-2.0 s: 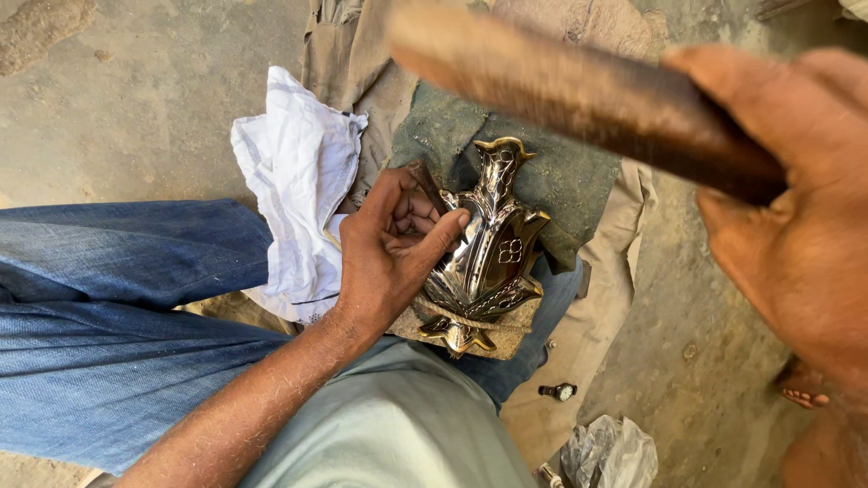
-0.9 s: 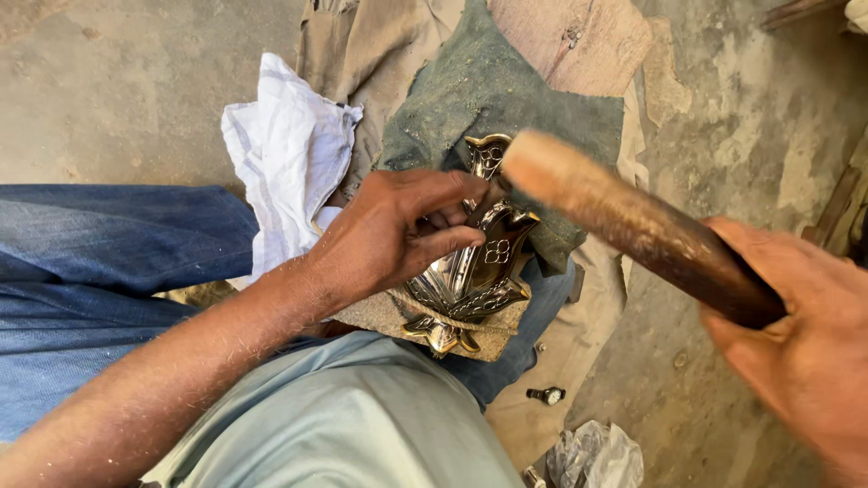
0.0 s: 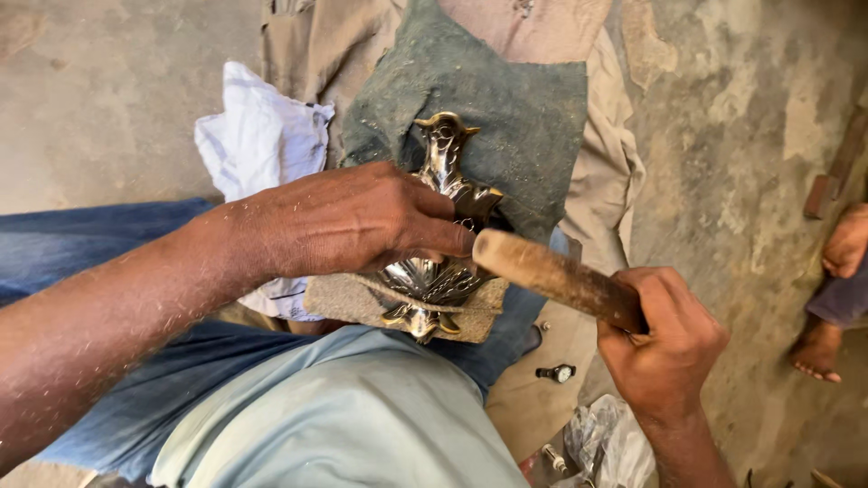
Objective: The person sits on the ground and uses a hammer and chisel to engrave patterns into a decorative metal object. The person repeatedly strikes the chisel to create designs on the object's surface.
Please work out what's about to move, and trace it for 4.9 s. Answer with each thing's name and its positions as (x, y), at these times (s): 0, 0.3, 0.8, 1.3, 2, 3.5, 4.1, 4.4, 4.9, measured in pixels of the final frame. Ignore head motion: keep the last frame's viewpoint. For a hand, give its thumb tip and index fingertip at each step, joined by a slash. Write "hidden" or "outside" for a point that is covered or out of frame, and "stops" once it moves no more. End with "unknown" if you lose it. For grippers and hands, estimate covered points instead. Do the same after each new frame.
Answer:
wooden mallet stick: (570, 281) (599, 263) (654, 279) (622, 100) (573, 6) (531, 11) (797, 178) (709, 229) (714, 277)
small metal chisel: (464, 248) (472, 245) (449, 230) (393, 174) (400, 169) (410, 145) (455, 148) (483, 182) (482, 214)
left hand: (421, 260)/(478, 255) (445, 253)/(476, 232) (435, 243)/(460, 223) (417, 202)/(396, 167) (424, 199)/(397, 172) (433, 178)/(409, 158) (446, 192)/(451, 136) (460, 215)/(493, 165) (452, 232)/(498, 199)
right hand: (609, 297)/(626, 282) (623, 294)/(649, 276) (616, 277)/(641, 271) (662, 183)/(675, 100) (543, 93)/outside (604, 66)/(538, 3) (706, 213)/(730, 150) (611, 315)/(634, 290) (605, 321)/(641, 302)

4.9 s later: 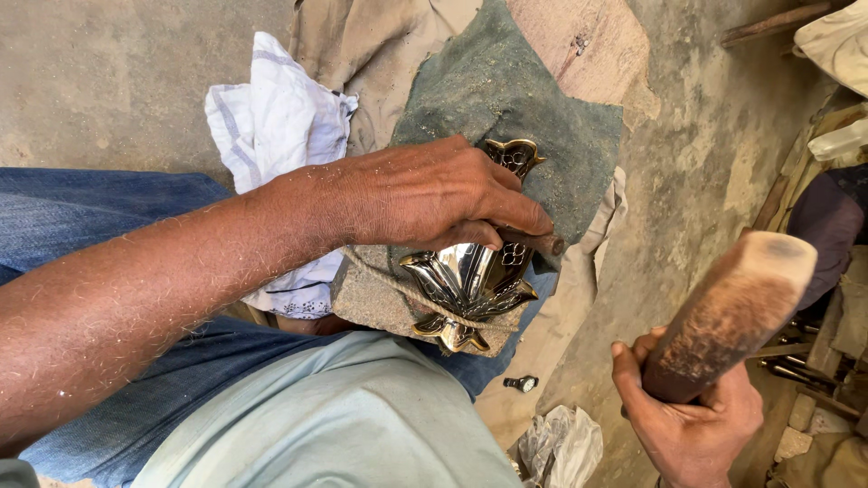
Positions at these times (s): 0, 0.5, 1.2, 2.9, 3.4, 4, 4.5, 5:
wooden mallet stick: (726, 319) (602, 309) (801, 244) (678, 105) (540, 248) (522, 238) (525, 277) (518, 285)
small metal chisel: (532, 241) (521, 248) (504, 179) (256, 140) (265, 180) (369, 268) (447, 335) (579, 238)
engraved metal vase: (475, 255) (475, 255) (475, 255) (475, 255) (475, 255) (468, 233) (560, 286) (560, 286)
left hand: (499, 255)/(548, 228) (502, 261)/(534, 238) (489, 218)/(504, 167) (317, 180)/(283, 162) (280, 213)/(280, 183) (405, 357)/(439, 324) (456, 358)/(464, 332) (565, 261)/(578, 240)
right hand: (617, 350)/(654, 334) (608, 338)/(641, 321) (687, 240)/(737, 184) (664, 203)/(698, 156) (521, 254)/(521, 255) (493, 240)/(491, 239) (509, 284)/(510, 267) (498, 296)/(498, 293)

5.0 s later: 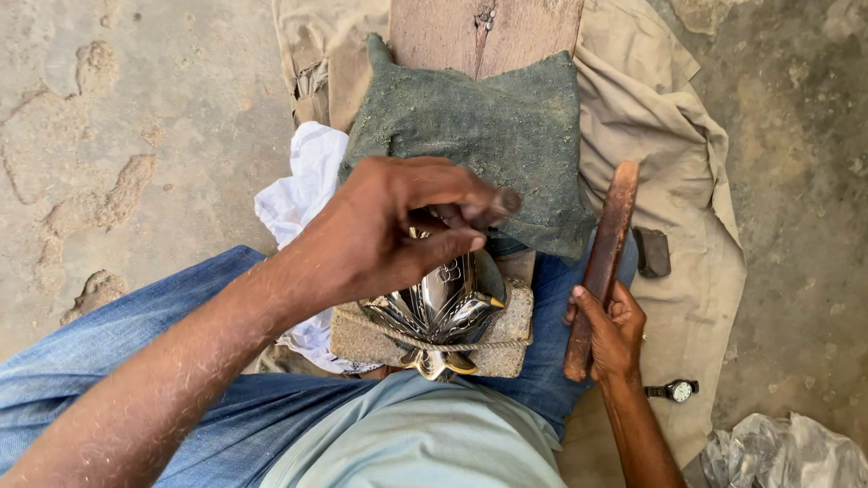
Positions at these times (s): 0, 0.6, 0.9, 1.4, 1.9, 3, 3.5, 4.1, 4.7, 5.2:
wooden mallet stick: (601, 271) (700, 322) (631, 327) (643, 333) (656, 311) (639, 234) (726, 239) (727, 245) (673, 269) (715, 339)
small metal chisel: (488, 214) (553, 253) (556, 260) (586, 281) (556, 259) (502, 220) (524, 223) (517, 219) (544, 244) (547, 277)
left hand: (482, 243)/(488, 216) (536, 229)/(583, 237) (538, 235)/(587, 245) (544, 240)/(557, 247) (535, 225)/(541, 236) (479, 249)/(519, 199) (490, 254)/(523, 205) (496, 256)/(522, 201) (496, 250)/(552, 221) (510, 257)/(542, 262)
right hand: (576, 290)/(581, 286) (575, 354)/(599, 334) (565, 362)/(592, 349) (571, 344)/(599, 331) (578, 340)/(596, 334) (613, 293)/(630, 276) (628, 305)/(646, 279) (629, 318)/(648, 291) (624, 331)/(641, 316) (593, 361)/(612, 355)

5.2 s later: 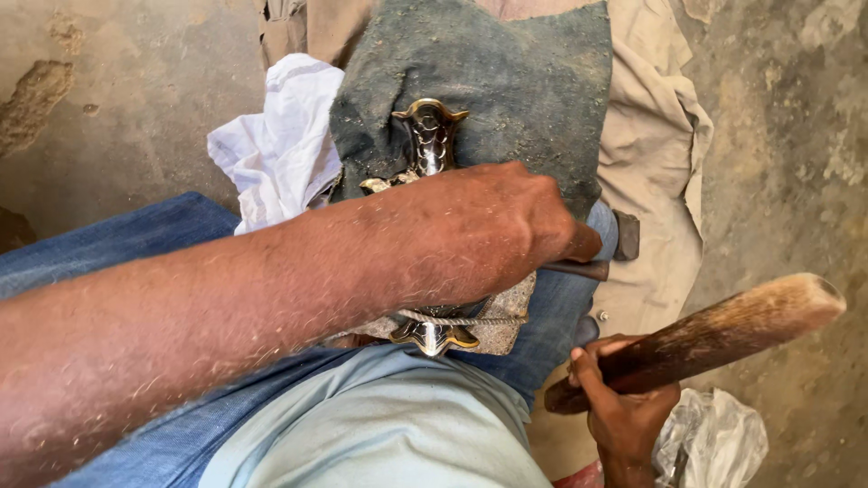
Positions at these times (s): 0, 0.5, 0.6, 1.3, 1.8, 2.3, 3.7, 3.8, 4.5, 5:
wooden mallet stick: (698, 342) (619, 336) (701, 385) (760, 220) (537, 76) (637, 81) (648, 205) (738, 266) (701, 361) (663, 272)
small metal chisel: (572, 268) (564, 299) (564, 302) (431, 188) (426, 202) (396, 204) (564, 181) (572, 197) (580, 229) (572, 225)
left hand: (536, 242)/(566, 250) (561, 265)/(575, 287) (556, 272)/(580, 293) (450, 226)/(423, 193) (453, 232)/(425, 196) (448, 217)/(414, 170) (524, 203)/(582, 161) (526, 199)/(589, 168) (559, 213)/(614, 220) (547, 198)/(596, 211)
right hand: (575, 351)/(595, 347) (569, 347)/(591, 349) (575, 348)/(597, 350) (650, 263)/(703, 192) (646, 153)/(610, 64) (731, 182)/(760, 73) (643, 269)/(661, 246) (634, 276)/(657, 267) (576, 321)/(612, 316) (598, 295)/(625, 277)

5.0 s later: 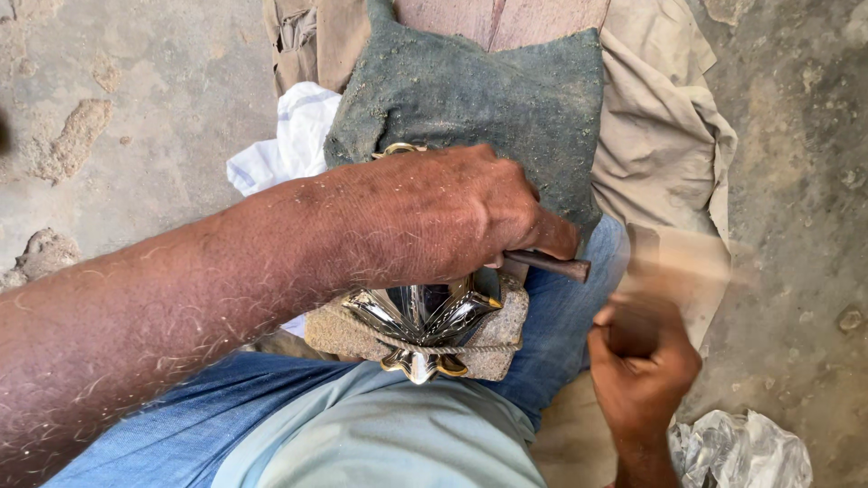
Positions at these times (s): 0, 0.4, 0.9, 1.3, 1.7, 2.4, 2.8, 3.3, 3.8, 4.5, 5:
wooden mallet stick: (665, 298) (766, 221) (647, 97) (658, 100) (786, 279) (618, 239) (625, 340) (649, 350) (744, 234) (686, 100) (769, 86)
small metal chisel: (545, 263) (523, 202) (452, 180) (443, 187) (478, 188) (516, 226) (536, 277) (533, 261) (516, 210) (450, 176) (424, 179)
left hand: (518, 237)/(571, 247) (484, 235)/(536, 174) (457, 232)/(440, 173) (453, 235)/(429, 193) (465, 236)/(477, 172) (478, 251)/(530, 206) (505, 255)/(549, 255) (492, 241)/(553, 246) (481, 237)/(534, 180) (446, 228)/(444, 163) (438, 226)/(412, 169)
right hand: (598, 320)/(623, 303) (652, 257)/(669, 212) (686, 169)/(665, 85) (768, 228)/(723, 160) (787, 206)/(819, 175) (600, 325)/(632, 298) (556, 364)/(581, 355) (555, 360)/(579, 348) (614, 301)/(671, 247) (661, 202)/(665, 149) (711, 203)/(710, 172)

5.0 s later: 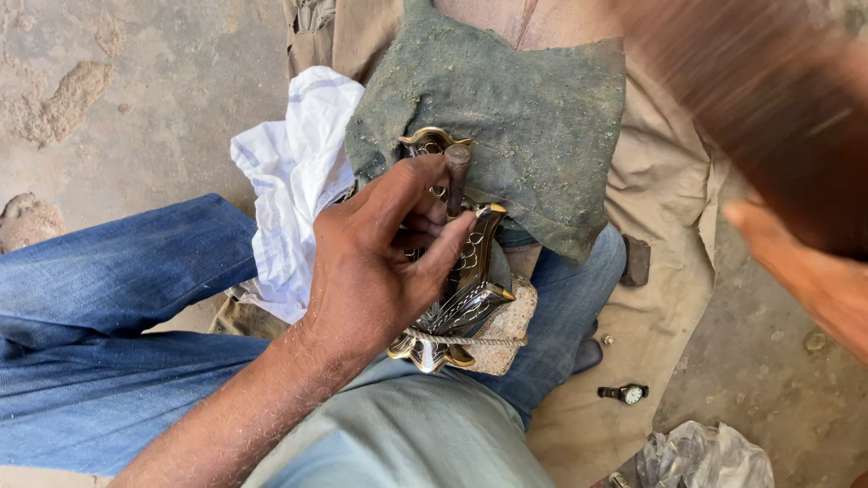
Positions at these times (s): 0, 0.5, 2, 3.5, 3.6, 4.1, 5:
wooden mallet stick: (773, 115) (714, 157) (730, 311) (693, 93) outside (786, 157) (674, 415)
small metal chisel: (456, 180) (510, 195) (467, 203) (427, 208) (459, 206) (477, 207) (543, 311)
left hand: (465, 227)/(446, 169) (491, 234)/(515, 176) (471, 245)/(487, 189) (452, 239)/(435, 190) (458, 250)/(446, 194) (470, 250)/(475, 187) (508, 276)/(564, 290)
right hand: (713, 219)/(711, 190) (673, 285)/(701, 247) (611, 338)/(661, 310) (744, 188)/(730, 181) (761, 183)/(743, 190) (668, 228)/(689, 198) (568, 373)/(593, 377)

